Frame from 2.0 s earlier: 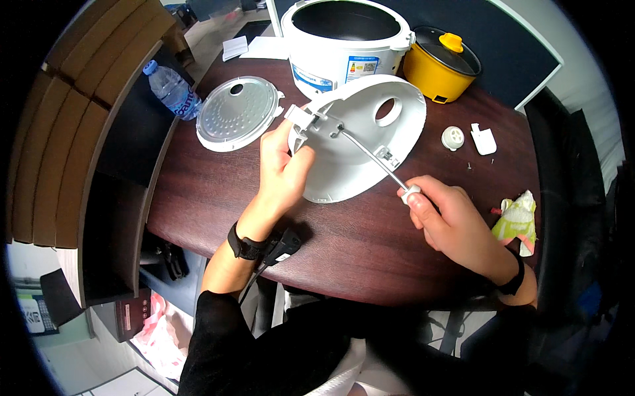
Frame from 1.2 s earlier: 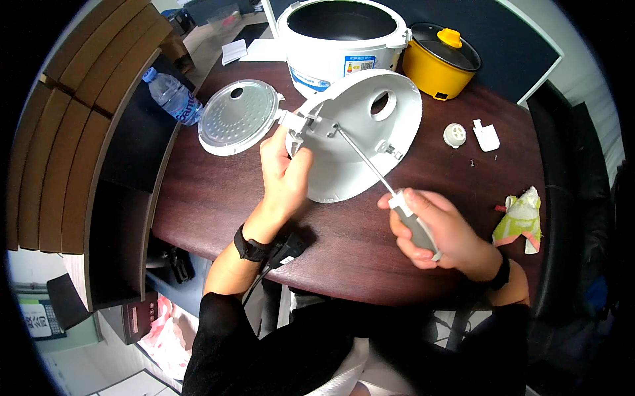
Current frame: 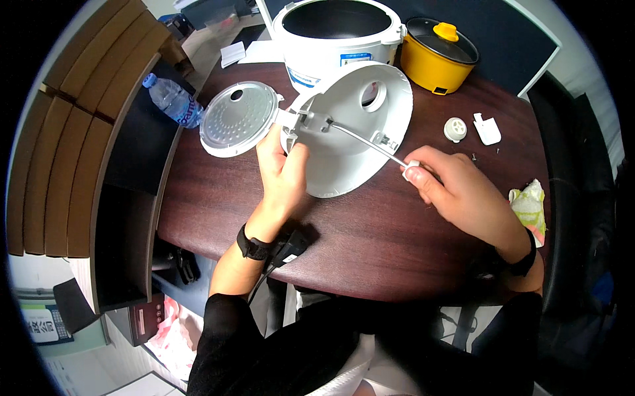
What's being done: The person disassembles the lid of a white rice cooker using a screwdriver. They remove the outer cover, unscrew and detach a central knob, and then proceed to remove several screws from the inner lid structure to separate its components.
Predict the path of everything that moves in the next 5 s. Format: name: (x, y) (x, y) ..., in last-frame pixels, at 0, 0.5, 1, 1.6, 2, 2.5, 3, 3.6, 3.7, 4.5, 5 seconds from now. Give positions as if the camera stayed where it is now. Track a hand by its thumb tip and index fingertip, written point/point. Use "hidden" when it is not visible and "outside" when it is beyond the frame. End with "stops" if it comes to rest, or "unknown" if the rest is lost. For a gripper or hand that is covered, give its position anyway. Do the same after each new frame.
gray and white screwdriver: (404, 164) (389, 189) (396, 180) (396, 166) (391, 182) (398, 164) (389, 188) (397, 184) (399, 187) (389, 189) (388, 190)
right hand: (412, 164)/(407, 169) (405, 178)/(375, 202) (408, 173)/(392, 194) (402, 169)/(400, 169) (410, 169)/(381, 197) (405, 170)/(406, 171) (404, 175)/(375, 199) (407, 184)/(397, 191) (411, 183)/(393, 201) (408, 177)/(378, 201) (406, 179)/(375, 203)

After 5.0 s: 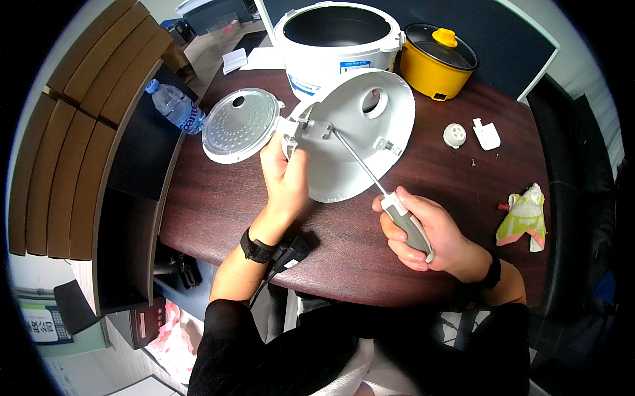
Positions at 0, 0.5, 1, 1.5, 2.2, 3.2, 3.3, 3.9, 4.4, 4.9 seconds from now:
white plastic rice cooker lid: (351, 135) (351, 135) (349, 134) (348, 131) (348, 135) (345, 131) (345, 131) (344, 131) (343, 132) (337, 134)
gray and white screwdriver: (387, 196) (387, 198) (393, 172) (390, 181) (400, 170) (391, 175) (391, 176) (421, 150) (421, 200) (416, 202)
left hand: (300, 148)/(308, 130) (302, 153)/(306, 119) (296, 148)/(303, 135) (299, 145)/(303, 130) (300, 147)/(309, 128) (298, 141)/(308, 124) stops
right hand: (405, 186)/(374, 210) (405, 187)/(374, 209) (402, 178)/(400, 175) (400, 185)/(379, 195) (409, 184)/(408, 172) (401, 193)/(399, 173) (401, 195)/(399, 172) (438, 169)/(430, 142) (434, 209)/(431, 195) (322, 125)/(334, 119)

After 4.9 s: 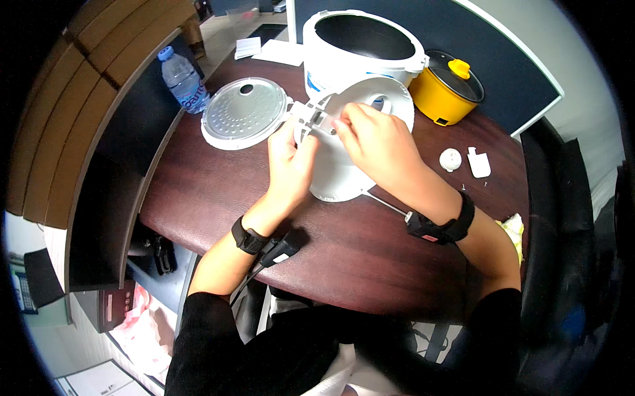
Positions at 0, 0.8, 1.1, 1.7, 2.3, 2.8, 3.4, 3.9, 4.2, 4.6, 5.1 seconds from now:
gray and white screwdriver: (405, 214) (405, 214) (405, 214) (405, 214) (407, 216) (387, 190) (375, 191) (376, 193) (368, 197) (384, 183) (373, 196)
left hand: (313, 135)/(322, 120) (309, 132)/(316, 120) (307, 136)/(315, 123) (300, 133)/(308, 133) (308, 134)/(317, 120) (309, 132)/(317, 122) (305, 129)/(312, 118) (307, 134)/(314, 119) (307, 134)/(315, 122) (305, 135)/(314, 123) (310, 134)/(319, 116)
right hand: (337, 127)/(350, 124) (385, 150)/(391, 145) (462, 191)/(465, 191) (466, 190)/(468, 193) (424, 237)/(432, 221) (411, 212)/(394, 219) (399, 214)/(377, 222) (392, 211)/(379, 227) (380, 217)/(373, 234) (394, 206)/(411, 209) (391, 213)/(378, 238)

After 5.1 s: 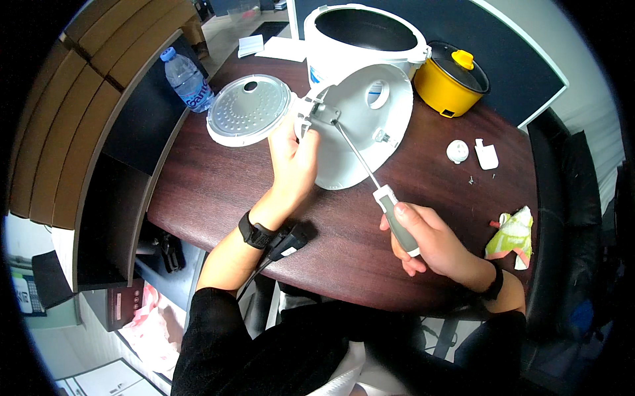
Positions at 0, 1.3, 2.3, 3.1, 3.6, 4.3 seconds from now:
gray and white screwdriver: (380, 189) (396, 169) (394, 174) (397, 171) (388, 194) (382, 189)
right hand: (399, 205)/(386, 232) (407, 188)/(428, 192) (403, 194)/(425, 199) (406, 190)/(430, 199) (408, 203)/(398, 233) (405, 196)/(389, 231)

